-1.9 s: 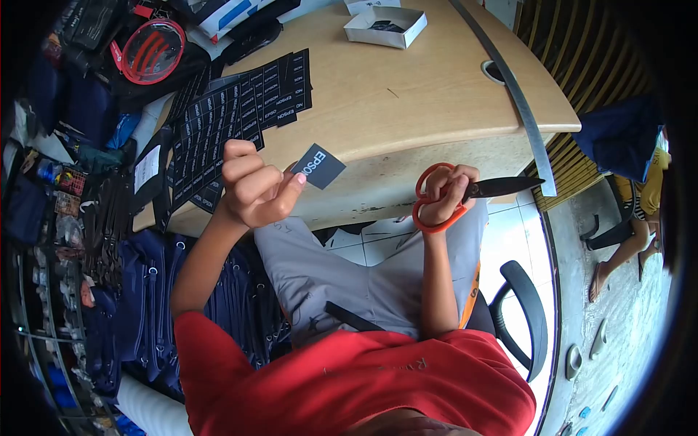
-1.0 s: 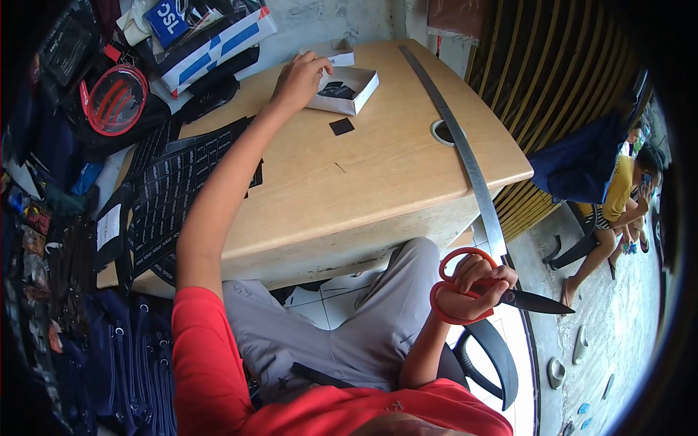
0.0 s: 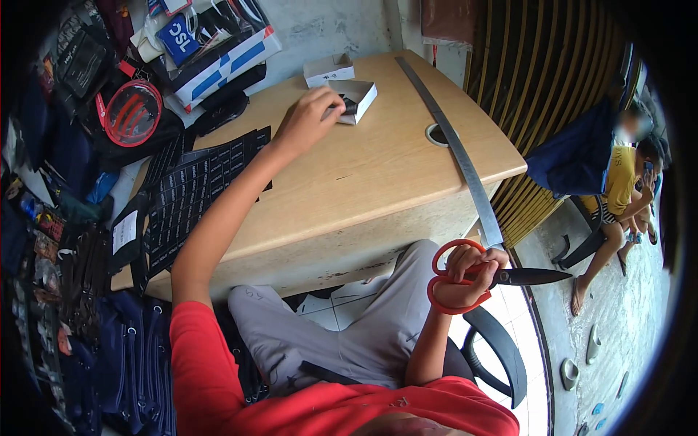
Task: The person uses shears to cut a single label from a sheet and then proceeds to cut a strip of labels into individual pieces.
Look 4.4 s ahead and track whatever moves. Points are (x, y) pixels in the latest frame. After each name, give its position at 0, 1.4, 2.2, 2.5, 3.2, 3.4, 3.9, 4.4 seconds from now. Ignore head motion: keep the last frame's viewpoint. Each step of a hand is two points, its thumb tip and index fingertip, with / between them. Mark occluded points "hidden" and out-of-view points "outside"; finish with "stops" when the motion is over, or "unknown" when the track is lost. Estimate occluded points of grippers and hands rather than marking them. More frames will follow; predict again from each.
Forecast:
orange-handled shears: (495, 277) (393, 264) (351, 259) (355, 241) (342, 258) (322, 273) (240, 311) (236, 320)
black Epson label strip: hidden (298, 263) (285, 267) (262, 243) (257, 257) (221, 250) (162, 275) (174, 273)
left hand: (345, 117)/(342, 113) (305, 267)/(296, 268) (294, 271)/(287, 260) (221, 233)/(212, 230) (240, 262)/(254, 263) (214, 260)/(227, 254) (164, 282)/(166, 277) (174, 279)/(178, 273)
right hand: (495, 262)/(482, 257) (353, 257)/(367, 248) (293, 267)/(320, 240) (286, 247)/(324, 215) (282, 260)/(312, 235) (277, 278)/(307, 258) (229, 341)/(253, 313) (224, 351)/(247, 320)

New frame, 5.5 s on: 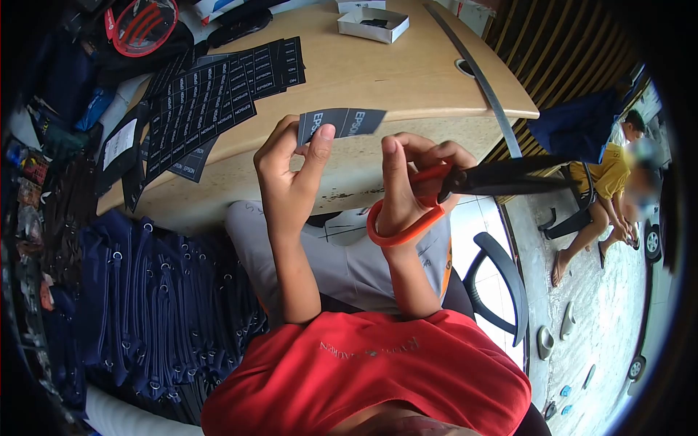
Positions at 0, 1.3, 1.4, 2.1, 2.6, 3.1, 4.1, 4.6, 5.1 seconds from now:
orange-handled shears: (449, 181) (272, 227) (273, 227) (282, 217) (294, 212) (304, 208) (299, 211) (304, 208) (306, 206)
black Epson label strip: (340, 123) (174, 147) (177, 148) (191, 141) (235, 141) (248, 132) (247, 135) (257, 132) (262, 130)
left hand: (329, 127)/(325, 133) (174, 157)/(183, 153) (182, 154)/(191, 149) (190, 155)/(196, 148) (224, 140)/(234, 143) (241, 143)/(254, 138) (239, 143)/(249, 149) (247, 139)/(256, 157) (251, 138)/(260, 157)
right hand: (384, 143)/(433, 149) (252, 261)/(274, 229) (250, 261)/(274, 226) (258, 254)/(281, 221) (270, 245)/(291, 218) (286, 246)/(300, 214) (278, 253)/(296, 218) (282, 243)/(301, 217) (287, 235)/(304, 219)

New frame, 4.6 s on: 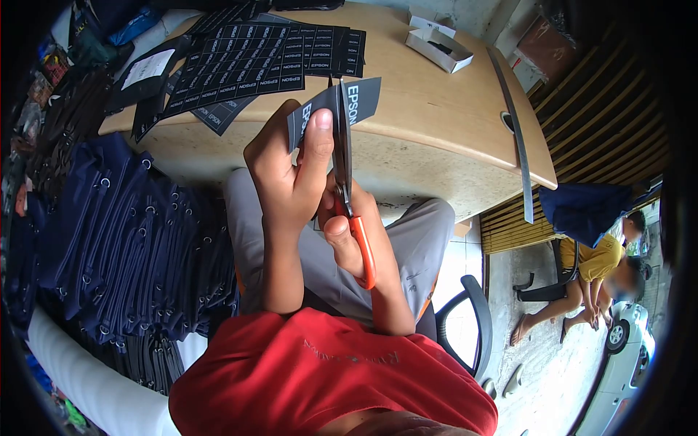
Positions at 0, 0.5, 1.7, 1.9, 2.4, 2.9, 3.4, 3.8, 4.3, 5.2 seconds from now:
orange-handled shears: (346, 202) (348, 200) (347, 194) (346, 194) (343, 195) (338, 195) (332, 198) (331, 199) (309, 206) (322, 208)
black Epson label strip: (333, 108) (339, 109) (330, 109) (328, 109) (320, 109) (314, 109) (305, 108) (299, 110) (266, 128) hidden
left hand: (323, 111)/(318, 133) (328, 111)/(322, 135) (327, 112)/(320, 139) (325, 112)/(319, 139) (316, 113)/(317, 127) (310, 114)/(315, 121) (297, 113)/(311, 132) (262, 115)/(292, 84) (206, 118)/(278, 73) (217, 112)/(229, 100)
right hand: (323, 232)/(331, 209) (329, 225)/(333, 211) (346, 200)/(331, 216) (345, 199)/(329, 216) (328, 199)/(325, 219) (327, 199)/(322, 219) (325, 205)/(322, 224) (320, 206)/(319, 226) (295, 214)/(304, 234) (318, 220)/(315, 232)

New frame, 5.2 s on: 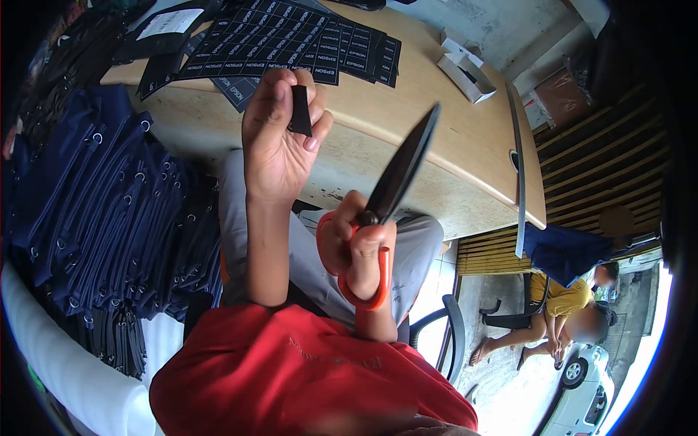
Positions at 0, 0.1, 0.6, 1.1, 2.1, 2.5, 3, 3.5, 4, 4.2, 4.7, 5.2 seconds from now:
orange-handled shears: (369, 220) (390, 219) (443, 202) (459, 203) (501, 219) (496, 225) (493, 229) (502, 233) (485, 219) (493, 219) (487, 231) (440, 218)
black Epson label: (300, 111) (302, 110) (415, 162) (438, 167) (483, 178) (473, 180) (466, 189) (473, 194) (449, 196) (456, 177) (452, 173) (441, 152)
black Epson label: hidden hidden (412, 149) (440, 160) (406, 127) (407, 166) (373, 219) (406, 150) (421, 115) stops
left hand: (275, 90)/(292, 80) (282, 89)/(297, 78) (418, 147)/(407, 133) (435, 145)/(421, 139) (408, 122)/(405, 117) (369, 156)/(373, 146) (326, 232)/(328, 210) (420, 106)/(417, 97) (457, 214)/(438, 208) (465, 189)/(450, 193) (462, 176)/(450, 197) (448, 152)/(437, 175)
right hand: (376, 235)/(347, 241) (389, 236)/(360, 231) (404, 175)/(412, 175) (433, 175)/(429, 187) (485, 194)/(481, 199) (477, 200)/(471, 205) (472, 208)/(468, 212) (479, 215)/(475, 215) (463, 211)/(457, 216) (487, 202)/(463, 210) (480, 207)/(458, 208) (442, 262)/(410, 199)

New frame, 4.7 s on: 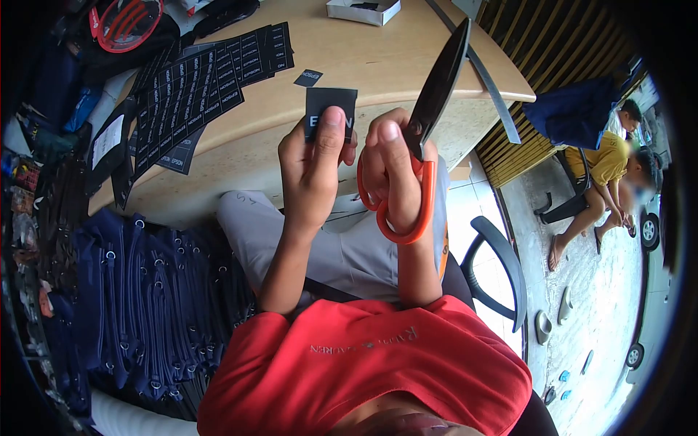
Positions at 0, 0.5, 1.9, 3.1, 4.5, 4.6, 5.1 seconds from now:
orange-handled shears: (416, 144) (341, 165) (347, 160) (362, 146) (346, 154) (351, 153) (397, 139)
black Epson label: (329, 114) (291, 109) (318, 110) (312, 109) (284, 121) (271, 118) (344, 143)
left hand: (335, 111)/(352, 135) (289, 106)/(313, 129) (316, 107)/(328, 138) (316, 107)/(332, 140) (275, 117)/(295, 125) (268, 114)/(291, 123) (319, 129)/(328, 152)
right hand: (381, 126)/(370, 140) (330, 216)/(325, 161) (331, 180)/(318, 147) (352, 147)/(329, 155) (353, 185)/(328, 159) (349, 166)/(328, 155) (356, 137)/(356, 139)

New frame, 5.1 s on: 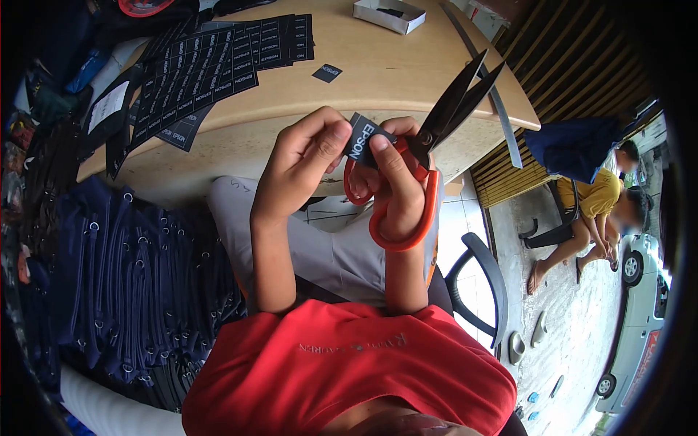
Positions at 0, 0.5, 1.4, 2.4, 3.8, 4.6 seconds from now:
orange-handled shears: (421, 146) (422, 141) (456, 135) (466, 144) (406, 148) (462, 195)
black Epson label: (369, 142) (369, 140) (389, 11) hidden hidden hidden
black Epson label: (327, 73) (327, 73) (327, 73) (315, 99) (333, 110) outside
left hand: (347, 124)/(350, 148) (365, 161)/(376, 108) (389, 9)/(377, 9) (300, 122)/(315, 99) (321, 115)/(308, 118) outside
right hand: (382, 138)/(380, 140) (391, 133)/(386, 142) (442, 122)/(421, 127) (453, 128)/(437, 131) (379, 133)/(364, 147) (458, 187)/(455, 163)

